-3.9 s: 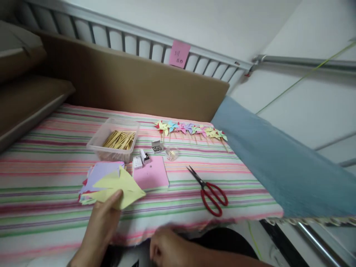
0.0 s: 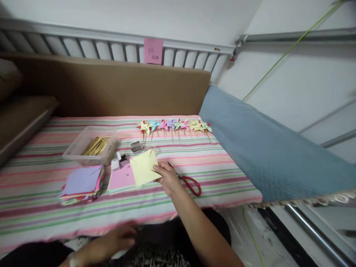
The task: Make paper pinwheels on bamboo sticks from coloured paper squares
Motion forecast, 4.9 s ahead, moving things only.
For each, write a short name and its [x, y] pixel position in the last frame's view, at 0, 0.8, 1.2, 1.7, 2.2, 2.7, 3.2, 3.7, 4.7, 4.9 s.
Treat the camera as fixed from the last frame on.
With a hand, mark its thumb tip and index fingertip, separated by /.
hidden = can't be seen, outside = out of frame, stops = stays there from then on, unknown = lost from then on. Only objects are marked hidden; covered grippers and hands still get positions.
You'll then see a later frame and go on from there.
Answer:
yellow paper square (pinwheel): [145, 168] [97, 212] [80, 240] [118, 239] [89, 245] [86, 242] [104, 224] [105, 230] [117, 236] [107, 238]
left hand: [132, 236]/[138, 231] [101, 212]/[104, 190] [86, 243]/[92, 208] [122, 251]/[124, 210] [92, 259]/[99, 218] [86, 262]/[97, 224] [102, 243]/[109, 213] [106, 241]/[110, 207] [116, 249]/[121, 229] [109, 244]/[114, 227]
right hand: [153, 166]/[154, 167] [124, 203]/[123, 192] outside outside outside [96, 260]/[95, 262] [117, 230]/[116, 234] [124, 229]/[129, 198] [118, 241]/[129, 195] [130, 237]/[135, 202]

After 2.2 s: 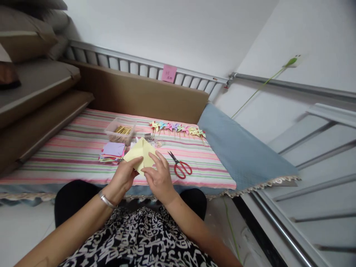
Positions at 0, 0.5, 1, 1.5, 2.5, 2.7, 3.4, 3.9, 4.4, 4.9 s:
yellow paper square (pinwheel): [142, 156] [140, 155] [145, 154] [145, 157] [149, 162] [145, 161] [146, 161] [146, 162] [146, 162] [152, 168]
left hand: [145, 158]/[143, 151] [143, 158]/[142, 153] [147, 157]/[146, 152] [147, 159]/[144, 152] [151, 164]/[150, 162] [147, 161]/[146, 161] [148, 162]/[147, 162] [150, 164]/[149, 163] [150, 166]/[149, 164] [151, 173]/[151, 169]
right hand: [147, 171]/[141, 171] [144, 162]/[144, 163] [150, 159]/[150, 160] [154, 157]/[157, 146] [151, 162]/[154, 149] [157, 161]/[159, 149] [153, 168]/[150, 169] [150, 166]/[149, 167] [151, 165]/[151, 159] [151, 170]/[148, 151]

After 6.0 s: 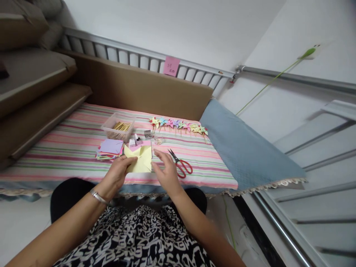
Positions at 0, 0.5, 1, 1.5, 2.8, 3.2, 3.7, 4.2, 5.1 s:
yellow paper square (pinwheel): [139, 159] [139, 159] [143, 163] [143, 164] [150, 167] [147, 165] [139, 162] [141, 165] [143, 165]
left hand: [139, 158]/[138, 158] [140, 159]/[139, 159] [148, 165]/[147, 163] [149, 165]/[148, 164] [148, 164]/[150, 164] [151, 165]/[151, 162] [142, 162]/[141, 160] [146, 165]/[145, 162] [150, 166]/[150, 163]
right hand: [152, 163]/[152, 151] [149, 170]/[145, 170] [148, 166]/[148, 167] [149, 165]/[148, 166] [152, 167]/[151, 153] [149, 165]/[150, 152] [155, 175]/[145, 164] [148, 170]/[147, 171] [150, 166]/[149, 167]

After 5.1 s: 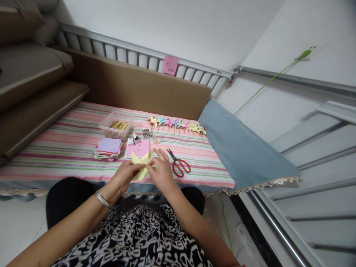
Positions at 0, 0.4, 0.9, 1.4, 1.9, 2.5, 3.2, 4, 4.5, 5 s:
yellow paper square (pinwheel): [141, 165] [139, 164] [139, 164] [143, 171] [137, 169] [141, 150] [137, 152] [114, 128] [116, 130] [117, 132]
left hand: [148, 165]/[148, 162] [146, 165]/[146, 160] [143, 165]/[143, 163] [147, 171]/[147, 169] [140, 167]/[141, 168] [143, 148]/[145, 148] [138, 149]/[140, 149] [115, 129]/[113, 127] [117, 130]/[117, 129] [119, 132]/[119, 131]
right hand: [148, 166]/[147, 166] [146, 165]/[145, 166] [146, 166]/[149, 161] [145, 172]/[146, 172] [140, 169]/[142, 170] [143, 150]/[145, 154] [139, 152]/[139, 153] [138, 150]/[138, 150] [142, 151]/[141, 152] [138, 151]/[138, 152]

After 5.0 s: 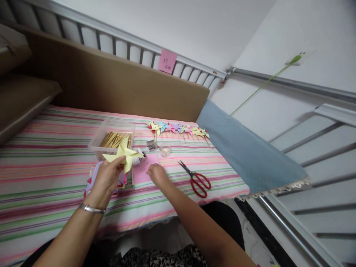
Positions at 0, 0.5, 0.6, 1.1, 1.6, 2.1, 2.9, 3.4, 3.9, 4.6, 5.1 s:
yellow paper square (pinwheel): [123, 156] [126, 156] [128, 156] [136, 164] [136, 164] [137, 165] stops
small metal thumbtack: [147, 172] [151, 166] [152, 162] [139, 165] [140, 167] [142, 165] hidden hidden hidden hidden hidden
left hand: [128, 156]/[125, 153] [130, 156]/[126, 153] [132, 157]/[128, 154] [141, 163]/[139, 160] [140, 163]/[140, 161] [142, 163]/[143, 161] [141, 164]/[141, 162] [142, 164]/[141, 164] [142, 164]/[141, 163] [145, 165]/[143, 164] unknown
right hand: [148, 173]/[148, 174] [154, 167]/[150, 167] [153, 163]/[150, 164] [141, 166]/[139, 167] [141, 167]/[139, 167] [144, 166]/[142, 167] [143, 165]/[142, 166] [142, 164]/[142, 165] [143, 165]/[143, 167] [145, 164]/[144, 165] [143, 164]/[143, 163]

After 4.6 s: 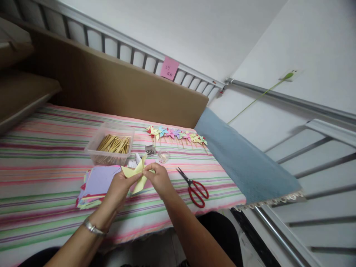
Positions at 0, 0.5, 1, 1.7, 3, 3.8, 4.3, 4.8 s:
yellow paper square (pinwheel): [137, 174] [138, 173] [138, 173] [136, 174] [136, 171] [119, 177] [124, 178] [136, 181]
right hand: [144, 171]/[144, 173] [142, 171]/[143, 170] [143, 170]/[143, 171] [143, 170]/[143, 171] [151, 157]/[152, 149] [106, 146]/[104, 149] unknown

